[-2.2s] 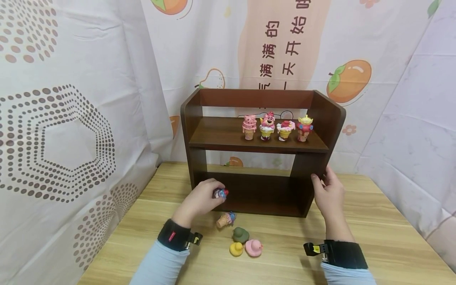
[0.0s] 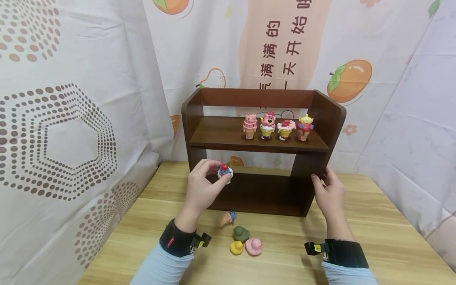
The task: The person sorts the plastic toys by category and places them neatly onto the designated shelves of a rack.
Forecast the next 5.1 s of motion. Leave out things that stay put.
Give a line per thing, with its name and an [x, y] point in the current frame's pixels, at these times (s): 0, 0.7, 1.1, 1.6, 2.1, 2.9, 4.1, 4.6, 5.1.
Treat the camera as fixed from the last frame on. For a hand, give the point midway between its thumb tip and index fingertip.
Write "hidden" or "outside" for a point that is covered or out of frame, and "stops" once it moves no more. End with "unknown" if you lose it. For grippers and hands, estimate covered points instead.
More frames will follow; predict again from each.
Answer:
blue and white ice cream figure with red cherry: [224, 173] [230, 158] [230, 144] [230, 131] [232, 127] stops
left hand: [230, 172] [235, 156] [235, 141] [235, 128] [236, 121] stops

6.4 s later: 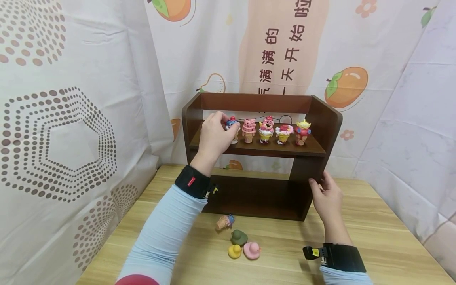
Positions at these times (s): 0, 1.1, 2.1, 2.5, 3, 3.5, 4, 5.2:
left hand: [238, 123] [235, 126] [233, 167] [231, 174] [230, 184] [230, 195] [231, 205] [233, 218]

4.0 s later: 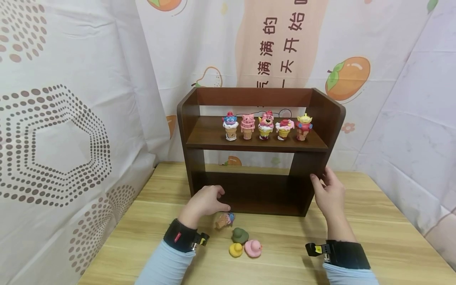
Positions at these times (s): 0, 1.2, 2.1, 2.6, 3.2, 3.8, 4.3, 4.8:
blue and pink Stitch ice cream figure: [225, 220] [225, 220] [228, 220] [228, 221] [229, 221] [232, 210] [234, 201] [237, 195]
left hand: [231, 204] [233, 216] [233, 222] [232, 223] [234, 222] [236, 210] [238, 202] [242, 197]

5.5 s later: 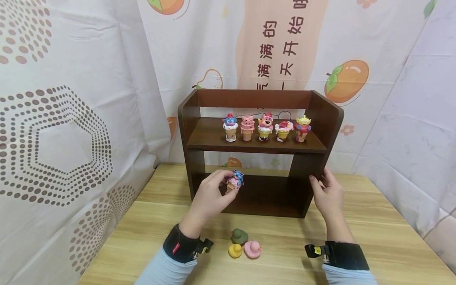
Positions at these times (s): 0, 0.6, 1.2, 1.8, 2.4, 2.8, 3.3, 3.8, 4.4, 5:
blue and pink Stitch ice cream figure: [234, 182] [227, 174] [220, 168] [212, 156] [209, 142] [209, 135] [210, 130] stops
left hand: [239, 184] [231, 176] [224, 170] [216, 157] [214, 144] [212, 137] [214, 130] stops

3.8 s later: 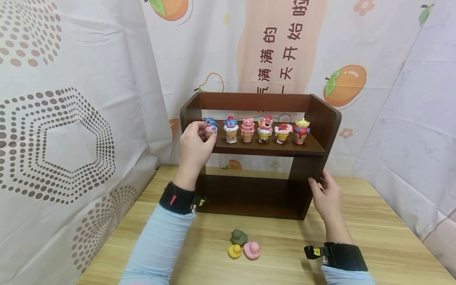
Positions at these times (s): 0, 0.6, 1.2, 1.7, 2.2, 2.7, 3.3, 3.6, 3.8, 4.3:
left hand: [214, 129] [214, 129] [214, 129] [213, 135] [219, 143] [231, 156] [242, 180] [244, 188] [245, 193] [246, 206]

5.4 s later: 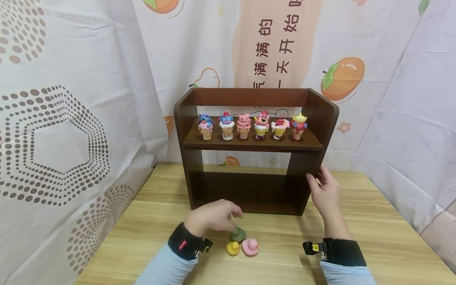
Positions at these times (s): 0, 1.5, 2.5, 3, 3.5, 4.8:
green rubber duck: [237, 234] [239, 235] [240, 223] [243, 211] [245, 200] [247, 188]
left hand: [242, 227] [239, 237] [241, 224] [245, 214] [247, 204] [252, 189]

